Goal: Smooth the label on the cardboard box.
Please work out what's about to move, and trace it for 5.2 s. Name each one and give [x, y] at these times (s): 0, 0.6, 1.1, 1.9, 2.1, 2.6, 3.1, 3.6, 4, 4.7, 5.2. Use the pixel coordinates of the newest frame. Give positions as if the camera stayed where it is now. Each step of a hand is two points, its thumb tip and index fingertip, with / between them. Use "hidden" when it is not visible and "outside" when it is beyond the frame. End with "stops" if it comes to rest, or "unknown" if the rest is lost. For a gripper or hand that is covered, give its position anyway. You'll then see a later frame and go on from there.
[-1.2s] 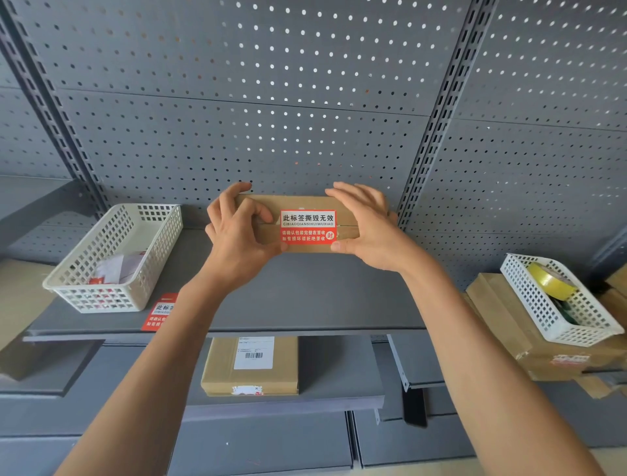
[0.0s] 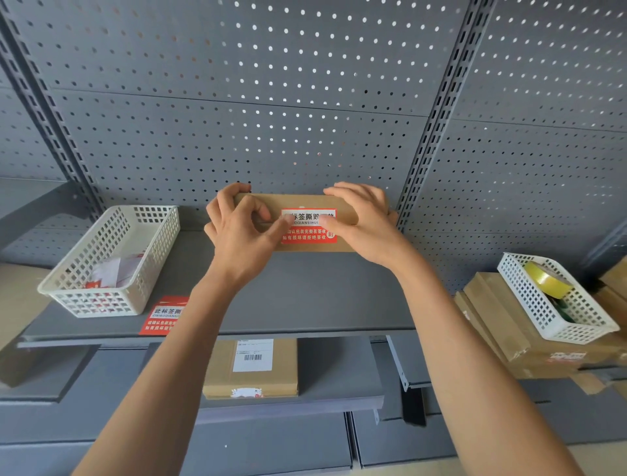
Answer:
brown cardboard box with red and white label: [302, 222] [303, 221] [303, 222] [303, 222] [303, 225] [303, 229] [303, 233] [304, 237] stops
left hand: [291, 216]/[267, 226] [288, 215]/[265, 224] [301, 203]/[267, 225] [288, 236]/[267, 220] [290, 246]/[268, 222] [300, 249]/[270, 227] [281, 254]/[267, 230] [285, 234]/[270, 234] [273, 237]/[271, 234] [290, 234]/[273, 250] [286, 237]/[271, 248]
right hand: [322, 217]/[325, 190] [328, 214]/[326, 187] [310, 204]/[326, 194] [327, 228]/[328, 186] [329, 240]/[328, 190] [313, 247]/[326, 197] [338, 244]/[328, 197] [334, 234]/[327, 203] [345, 232]/[327, 202] [331, 232]/[325, 215] [334, 231]/[324, 216]

